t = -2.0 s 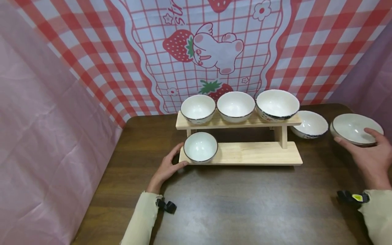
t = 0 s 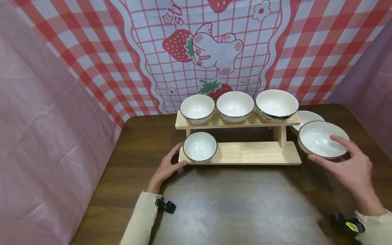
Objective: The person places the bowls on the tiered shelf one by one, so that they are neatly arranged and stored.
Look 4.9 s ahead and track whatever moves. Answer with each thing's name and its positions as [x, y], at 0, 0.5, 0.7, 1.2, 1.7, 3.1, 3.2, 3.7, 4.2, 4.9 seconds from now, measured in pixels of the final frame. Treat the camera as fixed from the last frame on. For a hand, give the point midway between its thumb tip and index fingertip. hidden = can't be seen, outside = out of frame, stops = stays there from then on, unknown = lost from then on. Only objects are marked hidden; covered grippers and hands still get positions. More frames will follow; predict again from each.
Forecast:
white bowl with thin brown rim: [323, 140] [311, 144] [305, 146] [289, 148] [276, 148] [244, 148] [242, 148] [239, 147] stops
right hand: [324, 145] [311, 150] [305, 151] [292, 154] [278, 154] [246, 154] [245, 154] [243, 153] [242, 152] [249, 147]

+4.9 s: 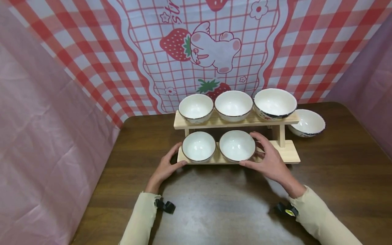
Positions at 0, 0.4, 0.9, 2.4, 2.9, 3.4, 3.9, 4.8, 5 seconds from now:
right hand: [248, 146] [263, 145] [283, 144] [318, 130] [315, 129] [314, 129] [309, 129] [305, 126] [305, 126]

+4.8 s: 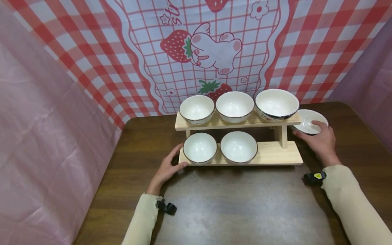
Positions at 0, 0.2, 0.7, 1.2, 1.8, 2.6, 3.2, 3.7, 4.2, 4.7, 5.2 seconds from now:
white bowl with dark patterned rim: [309, 123] [309, 123] [311, 125] [316, 128] [320, 130] [327, 134] [328, 138] [318, 142] [303, 145] [292, 147] [285, 149]
right hand: [307, 126] [308, 127] [311, 127] [316, 130] [321, 132] [328, 137] [329, 141] [318, 146] [304, 151] [293, 153] [287, 153]

